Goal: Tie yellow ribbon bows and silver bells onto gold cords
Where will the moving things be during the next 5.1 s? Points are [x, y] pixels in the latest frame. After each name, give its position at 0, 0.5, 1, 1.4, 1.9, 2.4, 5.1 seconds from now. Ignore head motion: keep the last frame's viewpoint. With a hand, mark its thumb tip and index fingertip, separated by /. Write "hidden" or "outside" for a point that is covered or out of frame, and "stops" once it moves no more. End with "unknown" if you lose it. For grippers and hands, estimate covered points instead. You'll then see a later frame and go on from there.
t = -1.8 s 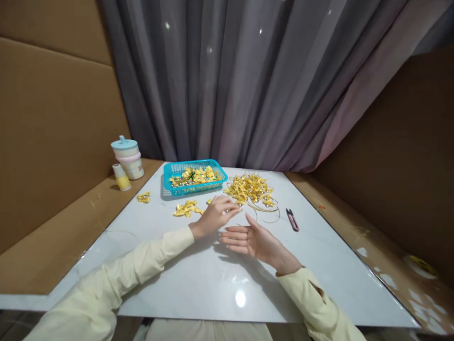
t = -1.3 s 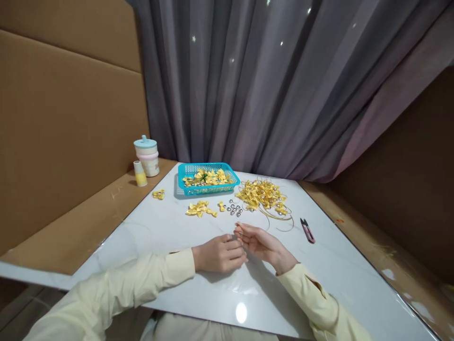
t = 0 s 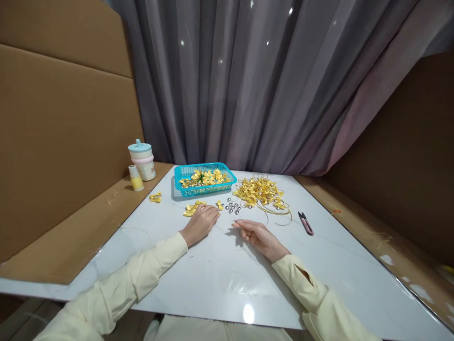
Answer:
yellow ribbon bow: hidden [224, 227] [227, 230] [231, 222] [237, 219] [231, 229] [231, 230]
thin gold cord: [233, 224] [236, 220] [232, 225] [236, 222] [241, 219] hidden [234, 229]
left hand: [220, 216]/[223, 218] [230, 220]/[230, 226] [228, 214]/[229, 224] [232, 225]/[230, 229] [226, 217]/[224, 217] [232, 222]/[236, 227] [178, 170]/[185, 178]
right hand: [237, 223]/[235, 221] [238, 221]/[234, 223] [233, 226]/[230, 230] [239, 221]/[238, 226] [243, 219]/[239, 223] [233, 225]/[230, 229] [236, 227]/[233, 231]

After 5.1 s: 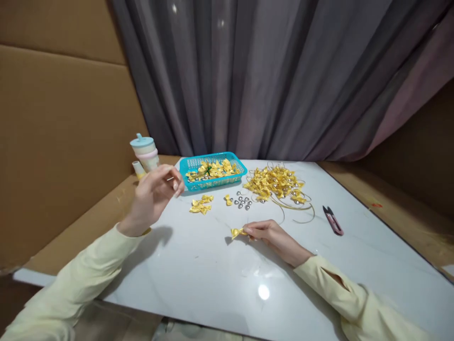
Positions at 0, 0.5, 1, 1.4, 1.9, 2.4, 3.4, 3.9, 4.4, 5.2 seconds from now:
yellow ribbon bow: [240, 233] [240, 230] [238, 225] [237, 223] [237, 222] [238, 225] [238, 227] [238, 229] [241, 230] [232, 224]
thin gold cord: [243, 232] [244, 231] [244, 230] [244, 229] [241, 231] [241, 233] [240, 234] [239, 235] [243, 233] [240, 218]
left hand: [172, 169]/[181, 178] [237, 225]/[235, 237] [237, 222]/[237, 233] [237, 223]/[237, 233] [236, 222]/[237, 232] [237, 225]/[235, 234] [239, 226]/[238, 235] [241, 229]/[236, 236] [241, 229]/[237, 240] [235, 229]/[244, 226]
right hand: [245, 230]/[242, 234] [246, 227]/[241, 231] [247, 223]/[243, 226] [246, 227]/[244, 235] [242, 231]/[240, 245] [242, 232]/[242, 245] [240, 232]/[244, 248] [240, 236]/[245, 251] [245, 227]/[250, 232] [237, 230]/[236, 219]

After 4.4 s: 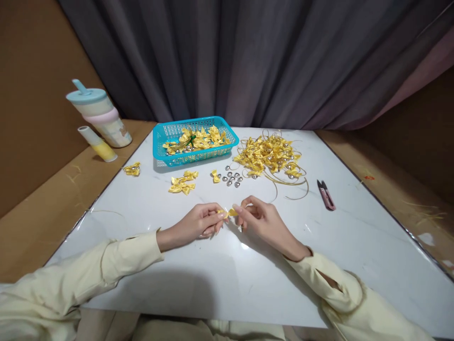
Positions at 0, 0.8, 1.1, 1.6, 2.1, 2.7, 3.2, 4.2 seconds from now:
yellow ribbon bow: [228, 213] [216, 208] [218, 215] [220, 216] [219, 211] [221, 209] [221, 212] hidden
thin gold cord: [231, 217] [227, 201] [225, 202] [223, 204] [227, 222] [232, 224] [235, 187] [247, 202]
left hand: [228, 213]/[223, 224] [221, 214]/[232, 208] [221, 220]/[229, 207] [224, 216]/[226, 221] [220, 209]/[225, 216] [220, 208]/[227, 216] [222, 210]/[227, 220] [222, 218]/[236, 218]
right hand: [233, 210]/[239, 214] [223, 216]/[222, 203] [219, 208]/[214, 194] [220, 210]/[212, 191] [219, 194]/[222, 178] [214, 198]/[225, 215] [247, 158]/[256, 177] [243, 187]/[241, 193]

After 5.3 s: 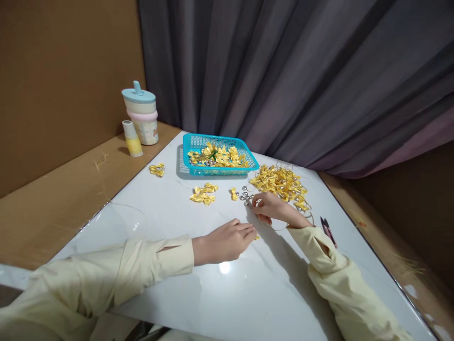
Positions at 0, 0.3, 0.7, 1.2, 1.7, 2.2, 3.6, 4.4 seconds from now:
yellow ribbon bow: [255, 235] [252, 234] [253, 231] [252, 224] [252, 215] [252, 213] [255, 220] [256, 220]
silver bell: [250, 204] [256, 202] [268, 208] [291, 221] [252, 219] [252, 224] [253, 235] [254, 235]
thin gold cord: [274, 228] [275, 229] [274, 222] [290, 232] [266, 227] [258, 226] [254, 229] [255, 229]
left hand: [240, 238]/[254, 238] [246, 235]/[248, 238] [251, 229]/[255, 233] [252, 224]/[252, 229] [251, 216]/[251, 217] [252, 211]/[248, 213] [256, 219]/[250, 221] [257, 219]/[250, 220]
right hand: [255, 212]/[254, 210] [262, 207]/[265, 208] [289, 201]/[291, 203] [303, 209]/[298, 210] [279, 224]/[272, 230] [264, 230]/[258, 231] [263, 227]/[272, 221] [264, 226]/[274, 222]

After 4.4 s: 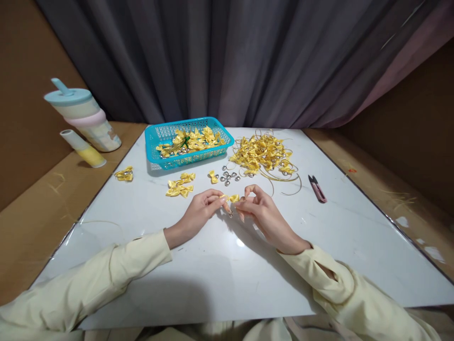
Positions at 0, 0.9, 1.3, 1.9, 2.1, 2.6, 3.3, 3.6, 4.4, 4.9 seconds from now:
yellow ribbon bow: [230, 199] [230, 198] [230, 200] [228, 201] [228, 200] [229, 197] [234, 204] [234, 198] [228, 185] [238, 197]
silver bell: [230, 215] [231, 214] [231, 215] hidden hidden hidden hidden [227, 206] [228, 190] [233, 198]
thin gold cord: [230, 208] [231, 208] [231, 209] [235, 201] [236, 199] [239, 193] [238, 197] [230, 201] [238, 188] [232, 201]
left hand: [230, 198]/[227, 201] [230, 198]/[227, 201] [230, 200]/[228, 203] [231, 204]/[230, 205] [230, 202]/[229, 205] [228, 197]/[225, 199] [232, 202]/[231, 207] [229, 196]/[229, 200] [225, 183]/[223, 188] [228, 198]/[230, 202]
right hand: [237, 203]/[247, 196] [237, 202]/[247, 197] [239, 200]/[248, 195] [233, 203]/[234, 199] [233, 201]/[237, 198] [243, 193]/[245, 183] [247, 206]/[236, 196] [247, 196]/[242, 197] [251, 190]/[241, 189] [234, 208]/[237, 219]

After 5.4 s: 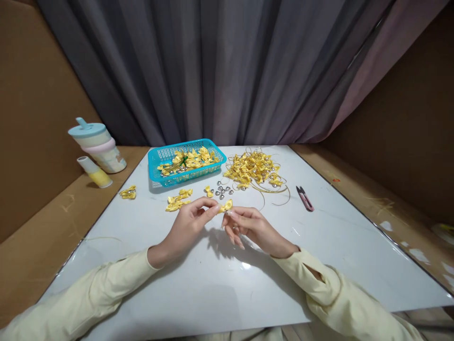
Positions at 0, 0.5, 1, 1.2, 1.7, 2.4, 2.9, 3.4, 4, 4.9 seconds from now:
yellow ribbon bow: [225, 207] [225, 206] [223, 205] [225, 207] [229, 215] [231, 214] [230, 213] [229, 212] [231, 222] [231, 220]
silver bell: [226, 215] [226, 214] [226, 210] [227, 214] [229, 222] [228, 222] [226, 221] [224, 221] [225, 227] [226, 227]
thin gold cord: [222, 210] [222, 210] [230, 206] hidden hidden hidden hidden [221, 232] [221, 240] [221, 239]
left hand: [220, 206]/[221, 210] [219, 207]/[220, 211] [218, 204]/[219, 208] [220, 206]/[221, 211] [223, 214]/[222, 220] [222, 217]/[224, 220] [223, 216]/[223, 226] [222, 214]/[222, 224] [224, 218]/[223, 231] [222, 221]/[225, 229]
right hand: [228, 213]/[225, 227] [229, 210]/[227, 230] [234, 203]/[235, 212] [223, 219]/[220, 207] [227, 220]/[227, 234] [228, 215]/[233, 230] [228, 215]/[233, 223] [226, 219]/[229, 226] [232, 226]/[236, 235] [227, 232]/[233, 237]

